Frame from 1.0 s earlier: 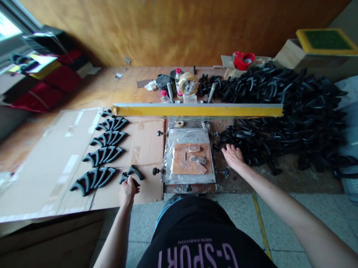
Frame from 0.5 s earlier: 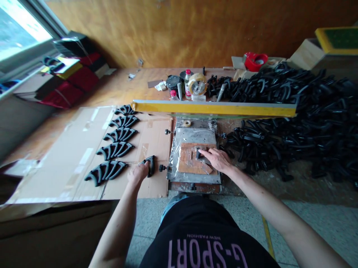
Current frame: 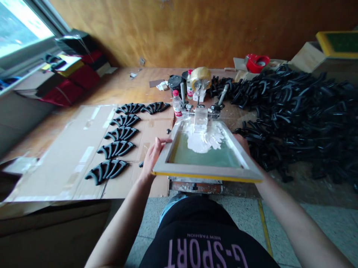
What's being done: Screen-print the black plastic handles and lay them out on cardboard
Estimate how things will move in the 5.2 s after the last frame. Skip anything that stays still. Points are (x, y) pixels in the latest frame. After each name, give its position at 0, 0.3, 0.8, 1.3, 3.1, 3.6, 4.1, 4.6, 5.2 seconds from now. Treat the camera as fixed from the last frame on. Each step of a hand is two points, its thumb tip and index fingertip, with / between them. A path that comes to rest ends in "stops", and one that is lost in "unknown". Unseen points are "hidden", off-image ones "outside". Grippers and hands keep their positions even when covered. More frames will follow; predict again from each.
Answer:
yellow-edged screen printing frame: (202, 147) (199, 155) (199, 154) (203, 145) (201, 153) (199, 154) (199, 154) (217, 111) (212, 113)
ink-covered squeegee: (201, 118) (196, 137) (198, 157) (200, 123) (200, 123) (197, 153) (199, 154) (201, 125) (202, 100)
black plastic handle: hidden hidden hidden hidden hidden hidden hidden (202, 154) (137, 179)
left hand: (161, 140)/(172, 140) (177, 160)/(175, 154) (176, 160)/(174, 154) (160, 135)/(171, 138) (167, 149)/(173, 147) (176, 161)/(175, 155) (176, 160)/(174, 154) (152, 113)/(168, 114) (144, 173)/(148, 178)
right hand: (228, 134)/(225, 131) (197, 141)/(197, 137) (203, 159)/(198, 160) (229, 117)/(227, 118) (227, 140)/(223, 137) (201, 154)/(199, 155) (198, 157)/(196, 154) (214, 140)/(218, 141) (235, 149)/(238, 148)

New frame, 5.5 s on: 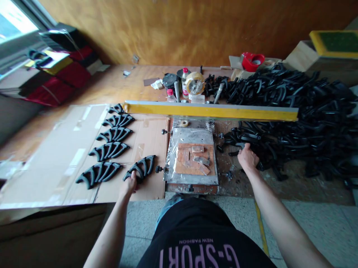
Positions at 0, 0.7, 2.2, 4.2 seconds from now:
yellow-edged screen printing frame: (207, 114) (196, 154) (209, 127) (188, 113)
black plastic handle: (151, 163) hidden hidden (148, 141)
black plastic handle: (144, 166) hidden hidden (143, 143)
black plastic handle: (138, 169) hidden hidden (137, 146)
black plastic handle: (131, 174) (124, 178) stops
black plastic handle: (241, 147) hidden (192, 158) (120, 157)
left hand: (137, 173)/(137, 183) (158, 150)/(165, 149) (139, 122)/(158, 119) (134, 160)/(140, 162)
right hand: (239, 151)/(243, 147) (220, 145)/(217, 144) unknown

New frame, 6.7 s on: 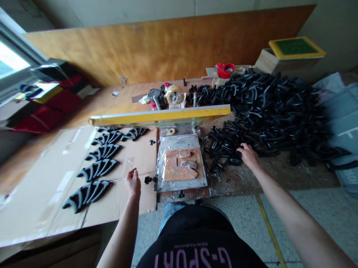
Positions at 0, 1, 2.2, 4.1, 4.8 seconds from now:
yellow-edged screen printing frame: (167, 119) (181, 154) (180, 159) (175, 156) (180, 161)
ink-covered squeegee: (176, 106) (176, 106) (179, 132) (180, 128) (181, 156)
black plastic handle: (238, 151) hidden hidden hidden (135, 175)
left hand: (137, 171)/(137, 169) (137, 154)/(148, 154) (142, 159)/(150, 157) (136, 156)/(148, 157) (158, 171)/(158, 166)
right hand: (244, 154)/(237, 151) (200, 145)/(199, 144) (183, 128)/(182, 119) (198, 143)/(198, 140) (183, 161)/(181, 163)

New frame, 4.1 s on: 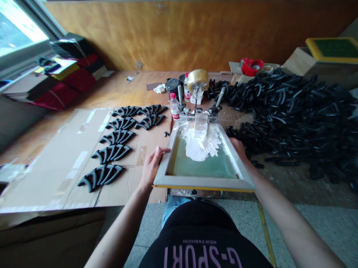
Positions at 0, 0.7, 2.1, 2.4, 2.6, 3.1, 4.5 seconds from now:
yellow-edged screen printing frame: (201, 153) (198, 158) (213, 113) (213, 113) (213, 113) (202, 154) (211, 130)
ink-covered squeegee: (201, 124) (198, 153) (201, 99) stops
black plastic handle: hidden hidden hidden (227, 146) (207, 156) hidden (145, 172)
left hand: (162, 148)/(170, 150) (175, 164)/(173, 160) (152, 167)/(156, 174) (156, 166)/(153, 176) (158, 147)/(160, 154) (162, 149)/(170, 148) (149, 120)/(163, 121)
right hand: (219, 142)/(217, 139) (201, 158)/(199, 160) (225, 149)/(220, 151) (227, 149)/(224, 147) (209, 157)/(209, 154) (220, 144)/(219, 143) (220, 135)/(222, 139)

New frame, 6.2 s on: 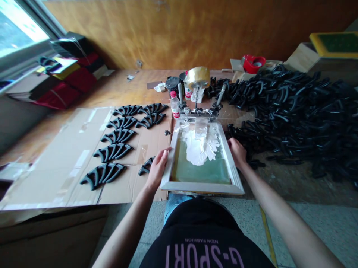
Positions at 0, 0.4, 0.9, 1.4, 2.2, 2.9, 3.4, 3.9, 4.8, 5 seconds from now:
yellow-edged screen printing frame: (200, 154) (199, 157) (198, 157) (215, 123) (209, 110) (218, 113) (197, 156) (198, 156) (224, 106) (229, 113)
ink-covered squeegee: (201, 129) (198, 150) (200, 159) (202, 107) (202, 107) (202, 107) (197, 134) (196, 155) hidden hidden
black plastic handle: hidden hidden hidden (201, 155) (142, 178) (142, 177) stops
black plastic handle: hidden hidden hidden hidden hidden (199, 154) hidden hidden (200, 155) (190, 153)
left hand: (167, 152)/(170, 148) (175, 160)/(172, 154) (175, 159)/(172, 154) (145, 116)/(166, 114) (148, 174)/(151, 181) (148, 112)/(166, 112) (175, 161)/(170, 153) (175, 160)/(173, 155) (148, 113)/(166, 113) (185, 159)/(192, 161)
right hand: (227, 141)/(225, 139) (199, 152)/(198, 152) (199, 160)/(196, 159) (219, 134)/(222, 139) (229, 153)/(226, 154) (204, 159)/(199, 156) (199, 138)/(200, 131) (201, 158)/(196, 159) (210, 149)/(213, 150) (196, 157)/(198, 158)

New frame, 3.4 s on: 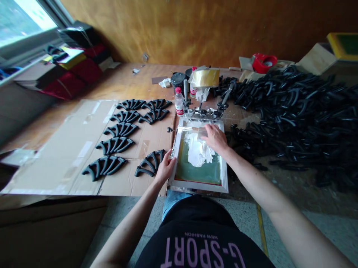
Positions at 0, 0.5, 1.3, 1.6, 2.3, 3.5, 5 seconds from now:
yellow-edged screen printing frame: (199, 155) (199, 155) (230, 106) (235, 113) (235, 113) (235, 113) (203, 153)
ink-covered squeegee: (201, 133) (199, 155) hidden hidden (206, 102) stops
black plastic handle: (162, 156) (162, 156) (162, 156) (162, 156) (158, 148) (165, 128) (165, 128)
black plastic handle: (156, 159) (156, 159) (156, 159) (156, 159) (155, 151) (159, 128) (159, 128)
black plastic handle: (150, 164) (150, 164) (150, 164) (150, 164) (149, 155) (153, 129) (153, 129)
black plastic handle: (143, 170) (143, 170) (143, 170) (143, 170) (145, 159) (148, 131) (148, 131)
black plastic handle: hidden hidden (202, 154) (192, 151) (138, 166) (142, 133) (142, 133)
left hand: (176, 159)/(172, 151) (176, 158)/(175, 153) (153, 108)/(171, 109) (187, 157)/(194, 161) (144, 164)/(150, 170) (141, 141)/(141, 143) (169, 143)/(172, 144)
right hand: (202, 137)/(203, 130) (203, 158)/(198, 158) (212, 150)/(215, 150) (198, 156)/(200, 157) (157, 156)/(160, 157) (187, 145)/(184, 141) (232, 138)/(228, 137)

